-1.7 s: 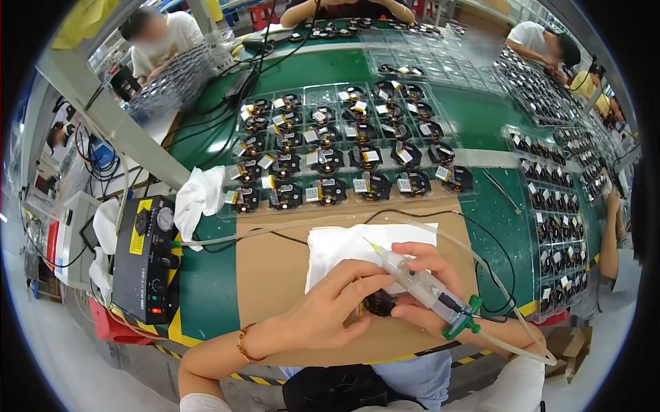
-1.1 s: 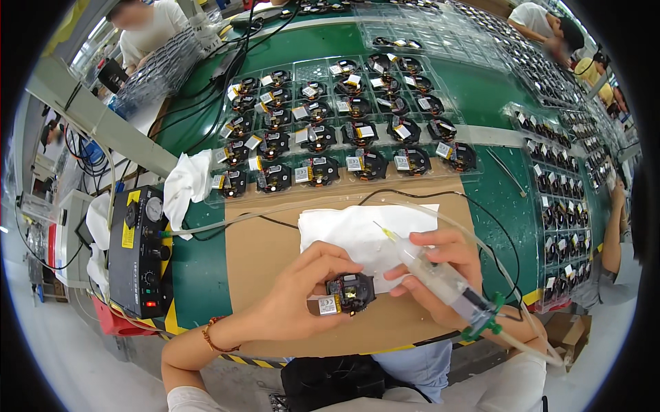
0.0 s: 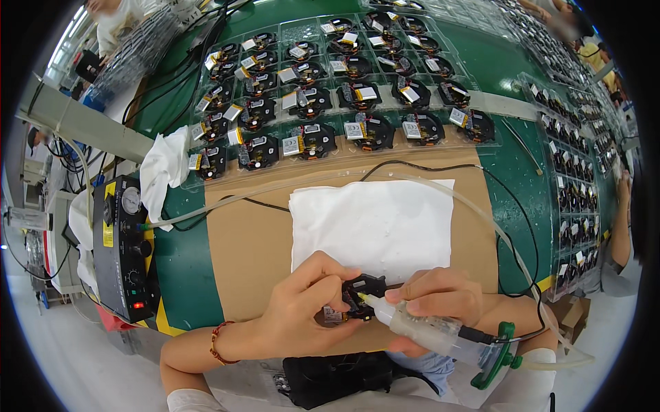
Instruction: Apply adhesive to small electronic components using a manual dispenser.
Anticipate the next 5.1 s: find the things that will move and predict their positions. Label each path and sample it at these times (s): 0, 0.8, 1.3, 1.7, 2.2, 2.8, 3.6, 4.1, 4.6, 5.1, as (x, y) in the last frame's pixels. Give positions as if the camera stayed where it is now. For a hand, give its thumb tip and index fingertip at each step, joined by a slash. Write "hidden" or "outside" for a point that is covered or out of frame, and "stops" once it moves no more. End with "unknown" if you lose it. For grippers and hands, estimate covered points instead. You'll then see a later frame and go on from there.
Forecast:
glue dispenser syringe with green cap: (433, 332) (419, 349) (420, 354) (417, 356) (408, 356) (403, 358) (406, 358) (412, 356) (422, 348) (432, 335)
left hand: (358, 318)/(337, 309) (357, 316)/(334, 314) (362, 311)/(355, 284) (357, 313)/(359, 272) (366, 309)/(360, 268) (372, 310)/(360, 266) (365, 308)/(359, 266) unknown
right hand: (384, 345)/(410, 303) (378, 348)/(397, 323) (377, 348)/(395, 334) (374, 357)/(398, 334) (374, 350)/(396, 335) (376, 344)/(391, 346) (371, 355)/(394, 344) (372, 358)/(400, 338) (378, 357)/(405, 325) (386, 342)/(412, 304)

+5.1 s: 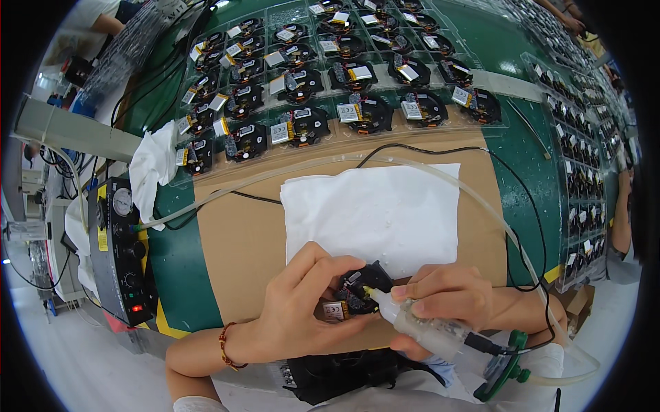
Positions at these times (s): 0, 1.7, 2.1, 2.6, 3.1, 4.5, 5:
glue dispenser syringe with green cap: (438, 336) (453, 315) (451, 319) (464, 321) (484, 272) (484, 268) (478, 260)
left hand: (367, 312)/(361, 263) (358, 313)/(364, 271) (360, 313)/(368, 270) (360, 310)/(369, 270) (349, 296)/(363, 253) (336, 278)/(360, 275) (343, 304)/(357, 251)
right hand: (389, 342)/(416, 304) (400, 338)/(426, 287) (399, 337)/(427, 289) (413, 341)/(451, 290) (440, 295)/(483, 229) (429, 283)/(466, 226) (425, 269)/(460, 219)

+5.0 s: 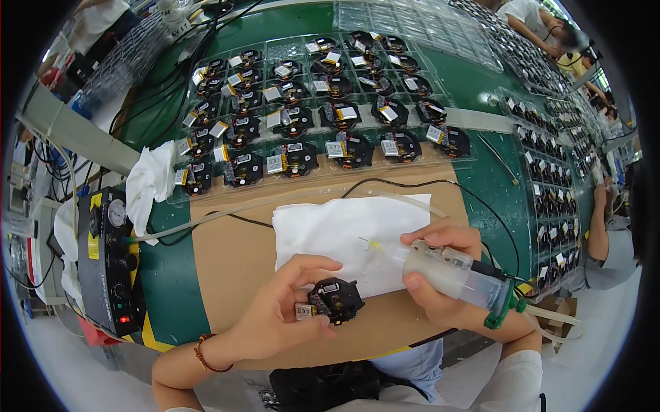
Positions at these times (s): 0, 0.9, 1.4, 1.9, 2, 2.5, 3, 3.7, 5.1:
glue dispenser syringe with green cap: (449, 274) (434, 315) (432, 310) (434, 308) (433, 307) (437, 309) (430, 324) (431, 332) (429, 344)
black watch housing with battery: (334, 300) (344, 316) (345, 317) (346, 316) (346, 316) (346, 316) (342, 314) (345, 316) (331, 303)
left hand: (329, 318)/(340, 271) (346, 337)/(348, 295) (346, 336)/(350, 296) (346, 336)/(349, 295) (346, 335)/(349, 295) (345, 336)/(348, 295) (346, 335)/(345, 294) (346, 336)/(341, 294) (334, 309)/(326, 286)
right hand: (402, 285)/(431, 239) (389, 347)/(424, 288) (381, 337)/(410, 286) (382, 336)/(412, 282) (383, 334)/(412, 281) (388, 334)/(417, 281) (384, 346)/(413, 297) (386, 356)/(411, 311) (393, 367)/(410, 328)

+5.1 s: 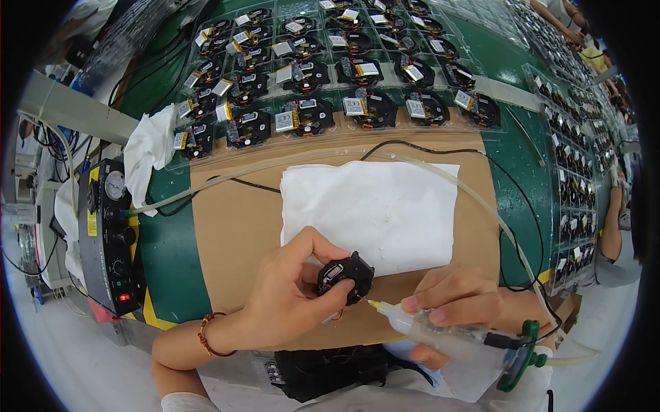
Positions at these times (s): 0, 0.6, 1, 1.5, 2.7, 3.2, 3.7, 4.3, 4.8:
right hand: (409, 357)/(433, 316) (395, 351)/(421, 311) (395, 349)/(420, 311) (393, 350)/(416, 313) (397, 351)/(420, 313) (398, 353)/(421, 314) (397, 353)/(420, 315) (393, 342)/(420, 306) (394, 340)/(419, 304)

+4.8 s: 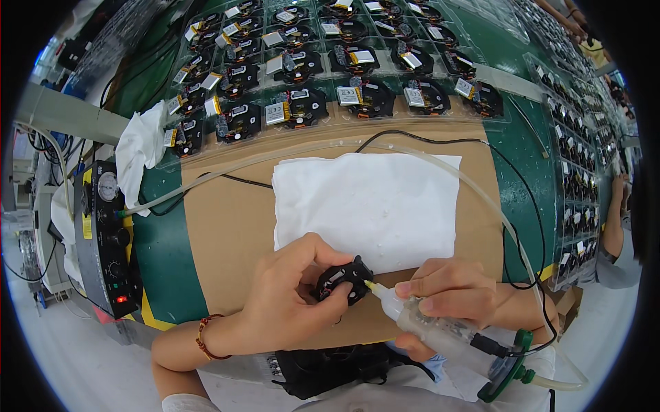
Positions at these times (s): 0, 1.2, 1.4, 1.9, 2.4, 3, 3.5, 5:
glue dispenser syringe with green cap: (443, 329) (443, 325) (446, 329) (443, 327) (443, 328) (462, 313) (456, 285) (464, 252)
black watch housing with battery: (344, 282) (343, 282) (345, 282) (342, 282) (342, 283) (329, 282) (246, 17) outside
black watch housing with battery: hidden hidden hidden hidden hidden outside outside (341, 33)
left hand: (344, 287)/(341, 265) (345, 287)/(340, 264) (346, 288)/(341, 265) (345, 287)/(340, 264) (343, 287)/(341, 265) (326, 322)/(342, 260) (254, 37)/(248, 7) (342, 20)/(327, 16)
right hand: (392, 340)/(417, 304) (392, 337)/(421, 301) (394, 339)/(422, 303) (391, 338)/(417, 303) (392, 338)/(421, 304) (410, 326)/(459, 294) (392, 290)/(438, 258) (404, 249)/(449, 210)

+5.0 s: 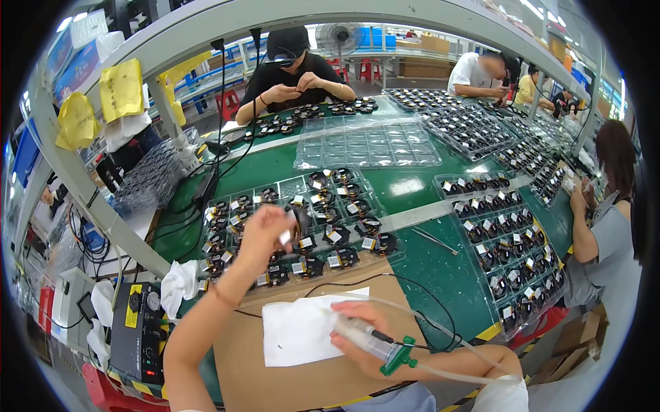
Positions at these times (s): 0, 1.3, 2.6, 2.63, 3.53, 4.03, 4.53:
glue dispenser syringe with green cap: (366, 338) (355, 353) (342, 396) stops
black watch housing with battery: (291, 227) (315, 369) (328, 373) stops
left hand: (288, 221)/(281, 218) (304, 376)/(308, 351) (320, 386)/(308, 361) (321, 386)/(308, 361) (323, 386)/(308, 357) stops
right hand: (329, 343)/(342, 316) (336, 358)/(336, 335) (325, 402)/(330, 385) stops

